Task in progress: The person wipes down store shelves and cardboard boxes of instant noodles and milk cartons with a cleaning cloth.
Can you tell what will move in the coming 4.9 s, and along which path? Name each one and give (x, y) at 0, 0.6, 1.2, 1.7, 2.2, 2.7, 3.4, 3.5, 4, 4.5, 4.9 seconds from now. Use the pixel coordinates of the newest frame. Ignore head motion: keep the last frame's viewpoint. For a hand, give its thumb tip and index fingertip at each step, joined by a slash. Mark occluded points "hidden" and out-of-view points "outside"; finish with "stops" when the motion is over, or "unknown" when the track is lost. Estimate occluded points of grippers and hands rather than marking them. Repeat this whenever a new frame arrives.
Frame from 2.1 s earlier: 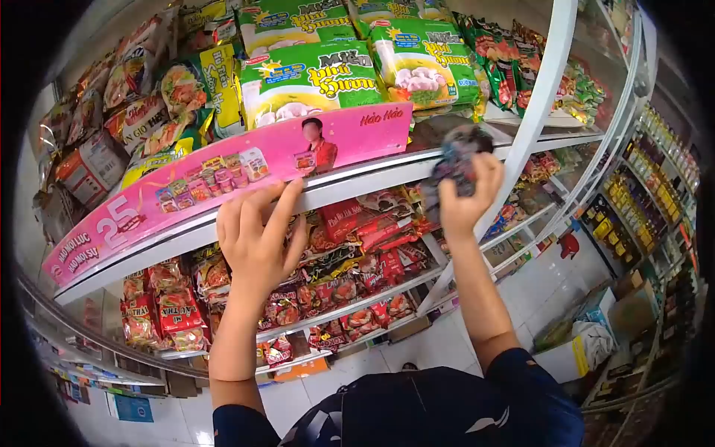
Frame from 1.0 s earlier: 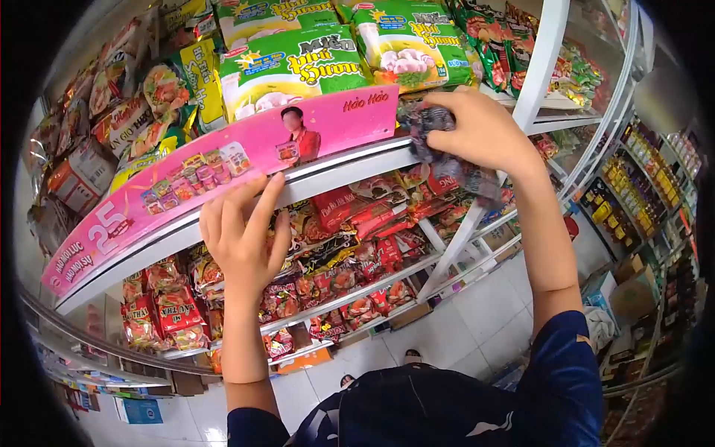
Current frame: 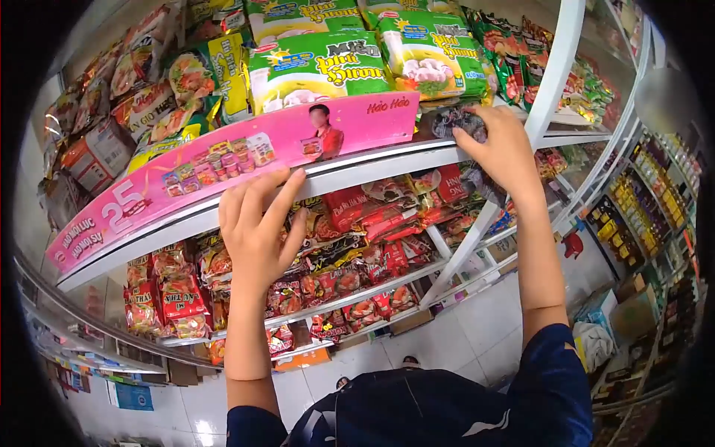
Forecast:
dark patterned cleaning cloth: (460, 127) (464, 149) (476, 144) (478, 153) (447, 197) (404, 219) (339, 202) (325, 212) (157, 259) (84, 290) (111, 298)
left hand: (291, 210)/(296, 173) (296, 210)/(298, 172) (293, 212)/(296, 173) (294, 211)/(295, 175) (291, 208)/(296, 174) (315, 219)/(302, 178) (306, 193)/(321, 174) (277, 204)/(305, 172) (127, 274)/(133, 253) (62, 306)/(67, 274) (94, 303)/(97, 285)
right hand: (459, 133)/(474, 111) (467, 144)/(466, 121) (467, 140)/(482, 127) (469, 144)/(483, 132) (474, 145)/(454, 126) (438, 143)/(408, 135) (455, 204)/(441, 191) (464, 194)/(454, 179) (416, 164)/(413, 151) (415, 161)/(417, 150) (405, 178)/(409, 170)

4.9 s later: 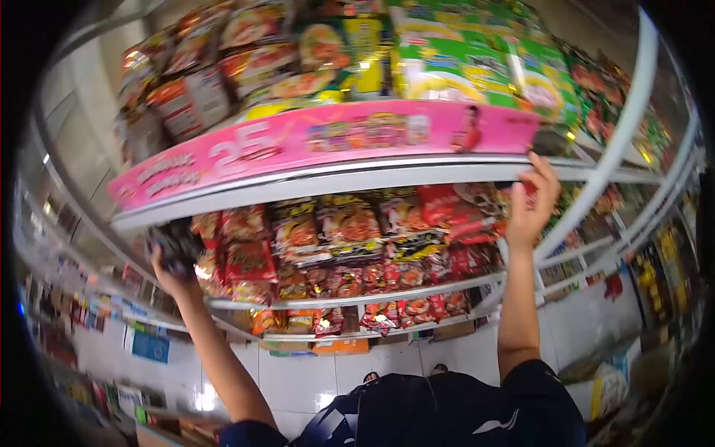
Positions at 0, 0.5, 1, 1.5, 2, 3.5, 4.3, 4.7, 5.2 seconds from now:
dark patterned cleaning cloth: (177, 246) (414, 305) (444, 278) (434, 299) (563, 356) (671, 340) (679, 335) (681, 341) hidden
left hand: (156, 247)/(161, 231) (416, 312)/(406, 293) (421, 316)/(418, 284) (414, 311)/(419, 285) (559, 351)/(562, 337) (664, 335)/(664, 339) unknown
right hand: (517, 184)/(522, 178) (422, 319)/(427, 291) (439, 285)/(449, 275) (428, 309)/(433, 303) (570, 359)/(575, 350) (677, 343)/(676, 346) (678, 331)/(676, 338) (679, 339)/(679, 344) unknown

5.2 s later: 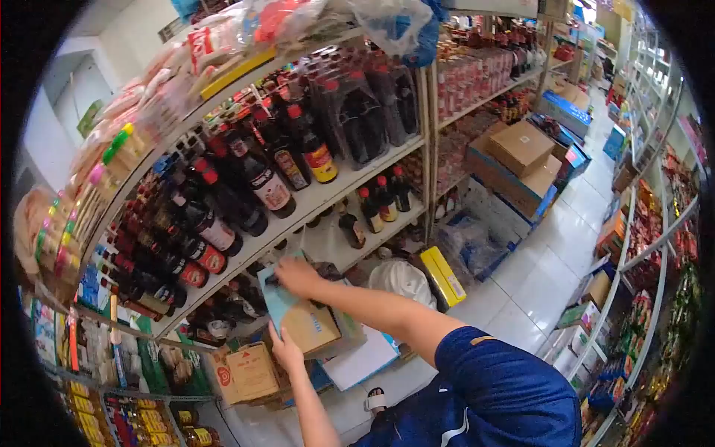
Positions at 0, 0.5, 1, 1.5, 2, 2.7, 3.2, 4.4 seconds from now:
dark patterned cleaning cloth: (277, 277) (283, 311) (274, 286) (262, 275) (277, 340) (319, 350) (365, 344) (360, 323)
left hand: (281, 327)/(270, 319) (275, 329)/(271, 321) (269, 336)/(263, 328) (272, 337)/(261, 332) (264, 344)/(256, 335) (288, 298)/(274, 286) stops
right hand: (284, 282)/(280, 275) (300, 313)/(280, 299) (290, 291)/(276, 280) (274, 280)/(261, 271) (292, 345)/(276, 336) (316, 365)/(301, 366) (357, 355)/(360, 355) (355, 320)/(360, 316)

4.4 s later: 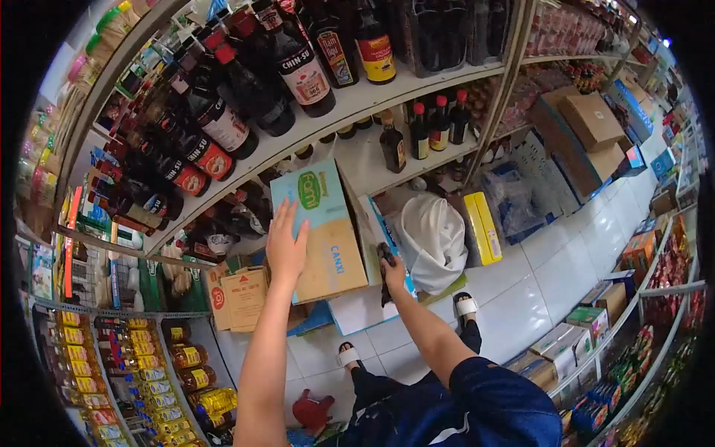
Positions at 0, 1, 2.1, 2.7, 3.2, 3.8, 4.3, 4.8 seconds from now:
dark patterned cleaning cloth: (385, 263) (362, 196) (336, 306) (293, 274) (333, 277) (277, 200) (326, 262) (355, 325)
left hand: (306, 223)/(294, 202) (304, 224)/(292, 203) (339, 322)/(310, 278) (288, 272)/(286, 261) (330, 268)/(325, 260) (274, 213)/(269, 202) (324, 254)/(326, 244) (363, 326)/(366, 319)
right hand: (382, 258)/(387, 254) (361, 200)/(362, 197) (331, 302)/(334, 281) (296, 272)/(292, 238) (296, 271)/(295, 236) unknown

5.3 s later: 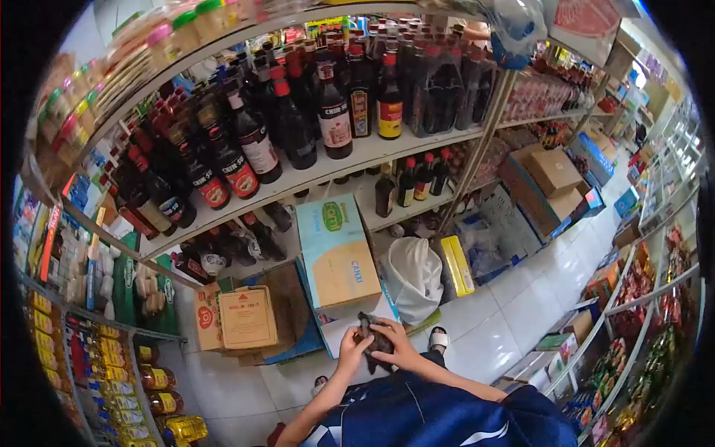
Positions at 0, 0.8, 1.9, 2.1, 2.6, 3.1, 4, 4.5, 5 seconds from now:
dark patterned cleaning cloth: (374, 341) (369, 244) (388, 334) (355, 351) (301, 305) (306, 296) (315, 283) (398, 364) (544, 315)
left hand: (370, 338)/(365, 325) (359, 346)/(342, 337) (362, 336)/(350, 331) (349, 347)/(338, 341) (304, 311)/(288, 302) (310, 256)/(307, 249) (314, 291)/(314, 281) (396, 363)/(396, 355) (547, 303)/(545, 301)
right hand: (374, 348)/(375, 324) (371, 249)/(373, 235) (378, 326)/(376, 320) (353, 344)/(352, 341) (355, 328)/(356, 320) (376, 335)/(379, 329) (376, 344)/(380, 346) (401, 344)/(401, 347) (548, 308)/(545, 306)

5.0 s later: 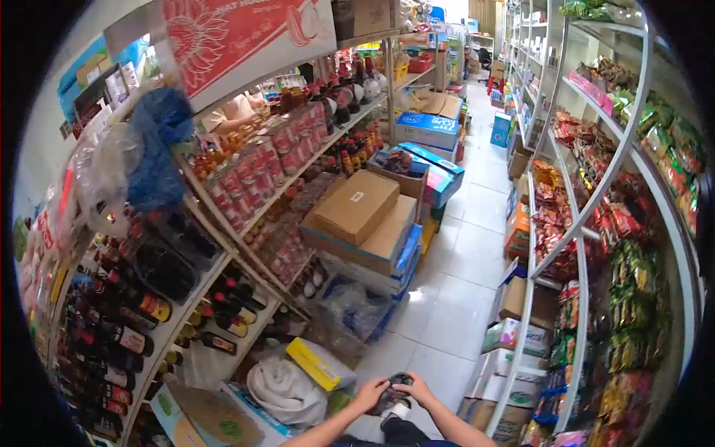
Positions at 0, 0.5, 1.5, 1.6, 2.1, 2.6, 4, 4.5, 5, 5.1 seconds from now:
dark patterned cleaning cloth: (393, 393) (453, 265) (482, 112) (476, 110) (466, 102) (440, 106) (406, 114) (411, 111) (420, 110) (422, 111)
left hand: (386, 384)/(387, 379) (429, 249)/(429, 249) (467, 97)/(470, 101) (457, 101)/(460, 104) (467, 108)/(470, 110) (444, 112)/(442, 115) (428, 122)/(421, 121) (432, 130)/(429, 136) stops
right hand: (393, 386)/(397, 378) (485, 269)/(486, 267) (491, 123)/(489, 121) (487, 115)/(485, 112) (466, 97)/(465, 96) (441, 107)/(436, 105) (407, 117)/(402, 112) (412, 113)/(409, 109) (422, 113)/(419, 107) (423, 115)/(419, 108)

